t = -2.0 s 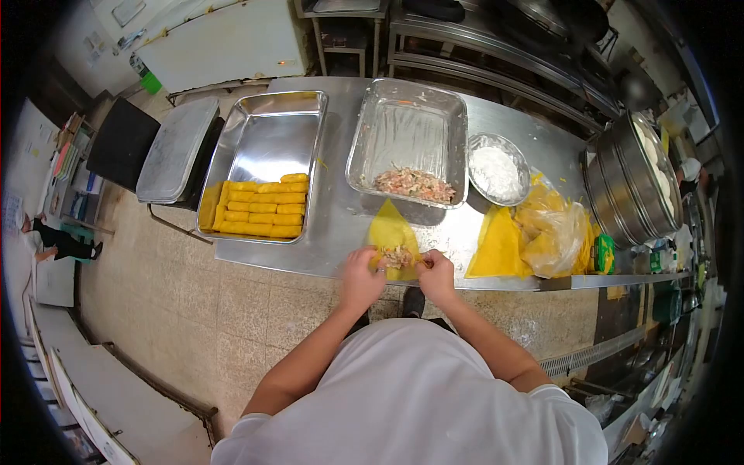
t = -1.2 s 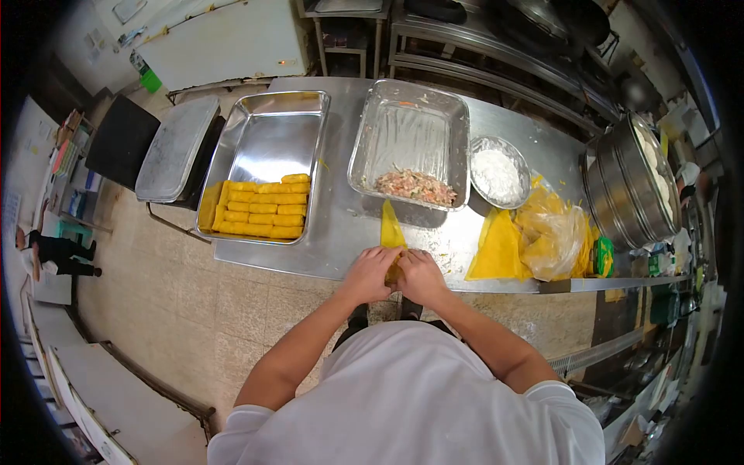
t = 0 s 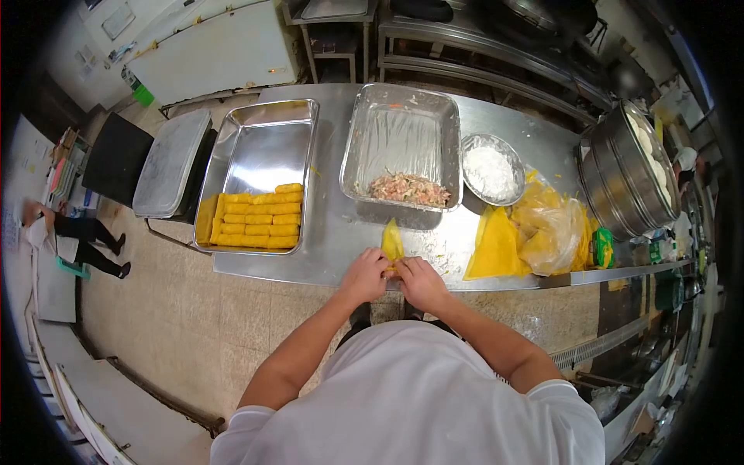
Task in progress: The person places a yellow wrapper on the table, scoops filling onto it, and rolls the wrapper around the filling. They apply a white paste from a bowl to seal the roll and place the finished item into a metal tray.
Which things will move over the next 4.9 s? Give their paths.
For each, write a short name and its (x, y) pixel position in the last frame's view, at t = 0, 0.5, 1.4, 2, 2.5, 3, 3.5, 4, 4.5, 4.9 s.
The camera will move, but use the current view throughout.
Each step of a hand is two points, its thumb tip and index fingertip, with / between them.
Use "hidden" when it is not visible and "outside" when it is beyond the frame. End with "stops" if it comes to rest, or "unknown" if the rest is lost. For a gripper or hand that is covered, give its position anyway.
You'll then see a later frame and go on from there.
left hand: (388, 275)/(390, 263) (388, 265)/(389, 258) (392, 265)/(395, 249) (393, 264)/(394, 248) (393, 264)/(394, 249) (392, 264)/(393, 248) (392, 265)/(393, 249) (391, 266)/(393, 249) (392, 265)/(392, 251) (389, 271)/(389, 259)
right hand: (403, 278)/(399, 267) (400, 271)/(398, 260) (491, 193)/(495, 175) (478, 178)/(470, 173) (495, 198)/(485, 186) (473, 222)/(459, 211) (413, 237)/(393, 218) (418, 252)/(395, 243) (417, 262)/(407, 247) (404, 272)/(400, 257)

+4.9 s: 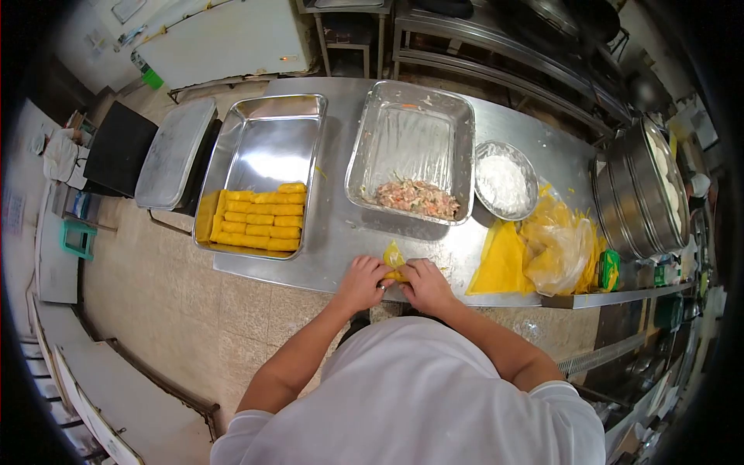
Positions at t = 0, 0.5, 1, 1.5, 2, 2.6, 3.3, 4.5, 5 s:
yellow wrapper (spring roll): (394, 269) (391, 261) (389, 251) (388, 243) (372, 240) (258, 187) (265, 188) stops
yellow wrapper (spring roll): hidden hidden hidden hidden hidden hidden hidden (477, 262) (396, 270)
left hand: (390, 282)/(391, 270) (390, 271)/(389, 260) (386, 258)/(388, 243) (371, 240)/(365, 228) (341, 259)/(334, 245) (333, 262)/(329, 249) (335, 265)/(331, 252) (464, 271)/(455, 264) (375, 265)/(364, 262)
right hand: (405, 285)/(402, 270) (403, 271)/(399, 257) (403, 262)/(400, 245) (401, 257)/(402, 228) (377, 248)/(373, 228) (262, 182)/(258, 172) (256, 173)/(254, 165) (491, 299)/(492, 293) (473, 272)/(477, 256)

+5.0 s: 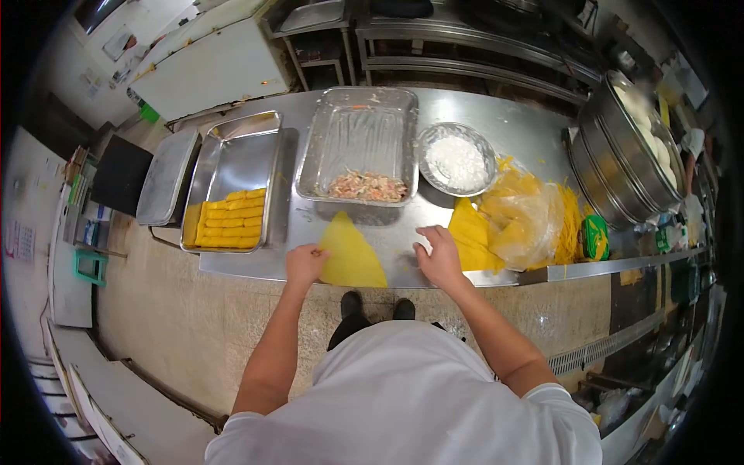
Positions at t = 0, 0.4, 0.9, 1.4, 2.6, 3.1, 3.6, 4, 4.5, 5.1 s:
yellow wrapper (spring roll): (349, 256) (342, 250) (334, 251) (333, 253) (327, 248) (324, 246) (332, 249) (334, 250) (326, 246) (336, 250)
portion of meat filling: hidden hidden (333, 188) (328, 192) (323, 259) (320, 259) (331, 258) (331, 258) (324, 259) (335, 259)
left hand: (329, 253)/(320, 251) (325, 251)/(314, 242) (313, 263)/(301, 240) (313, 263)/(302, 242) (307, 271)/(303, 252) stops
right hand: (417, 248)/(419, 231) (341, 210)/(346, 182) (341, 206)/(343, 193) (333, 204)/(331, 194) (335, 265)/(329, 260) (327, 262)/(323, 257) (333, 228)/(332, 214) (336, 203)/(339, 196) (321, 258)/(319, 258) (351, 214)/(350, 214)

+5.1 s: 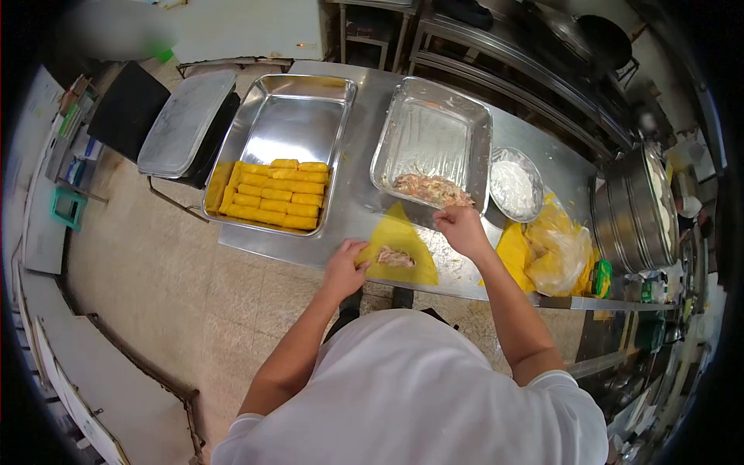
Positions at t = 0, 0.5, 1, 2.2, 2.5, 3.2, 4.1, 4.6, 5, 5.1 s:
left hand: (367, 264)/(367, 245) (368, 265)/(367, 244) (367, 264)/(366, 244) (364, 267)/(374, 252) (366, 267)/(375, 251) (428, 275)/(430, 268) (391, 232)/(407, 221) (369, 257)/(380, 245) (370, 261)/(375, 250) (370, 261)/(376, 250)
right hand: (439, 220)/(435, 219) (426, 256)/(430, 254) (425, 260)/(430, 258) (439, 258)/(441, 259) (464, 255)/(465, 257) (552, 237)/(551, 241) (443, 280)/(437, 273) (426, 209)/(428, 190) (411, 205)/(408, 196) (410, 206)/(407, 200)

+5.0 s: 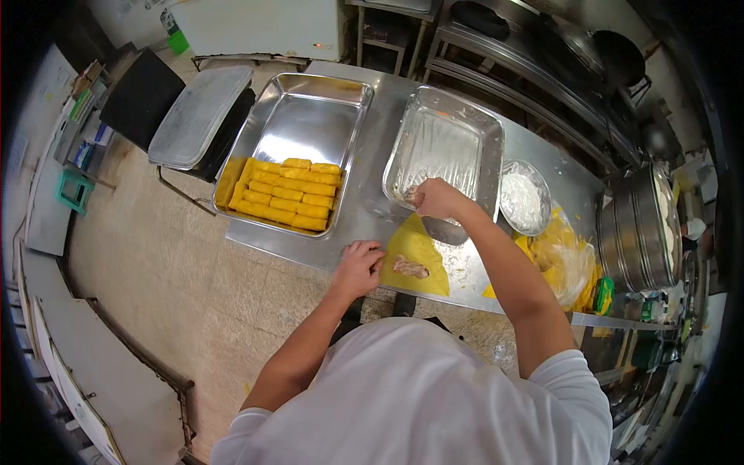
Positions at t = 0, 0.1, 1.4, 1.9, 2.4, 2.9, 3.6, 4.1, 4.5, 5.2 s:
portion of meat filling: (410, 269) (410, 269) (405, 266) (410, 268) (410, 268) (426, 272) hidden hidden hidden hidden
left hand: (376, 266)/(383, 255) (377, 266)/(383, 256) (378, 267)/(382, 257) (381, 272)/(378, 261) (384, 274)/(377, 275) (411, 288)/(414, 267) (409, 297)/(416, 262) (405, 299)/(419, 264) (407, 297)/(422, 264) (411, 284)/(411, 278)
right hand: (421, 213)/(419, 204) (420, 214)/(417, 207) (419, 267)/(416, 263) (441, 274)/(444, 271) (439, 280)/(443, 277) (434, 278)/(436, 277) (420, 292)/(422, 266) (432, 301)/(425, 266) (432, 297)/(425, 263) (425, 292)/(426, 278)

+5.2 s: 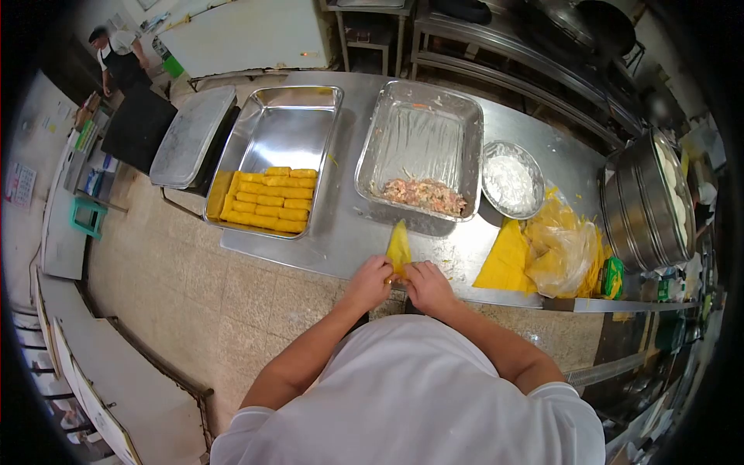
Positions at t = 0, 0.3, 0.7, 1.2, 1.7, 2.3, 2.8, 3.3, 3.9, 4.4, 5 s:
left hand: (391, 279)/(392, 272) (392, 280)/(395, 268) (391, 272)/(392, 261) (387, 268)/(387, 261) (388, 264)/(392, 250) (398, 270)/(400, 257) (400, 271)/(401, 257) (399, 271)/(400, 256) (398, 273)/(397, 258) (396, 267)/(398, 254) (396, 254)/(396, 242)
right hand: (406, 285)/(405, 272) (405, 282)/(403, 269) (405, 276)/(403, 266) (402, 272)/(402, 261) (402, 268)/(402, 249) (499, 218)/(507, 193) (491, 189)/(484, 179) (474, 241)/(456, 224) (423, 262)/(405, 245) (408, 272)/(403, 258) (410, 257)/(408, 242)

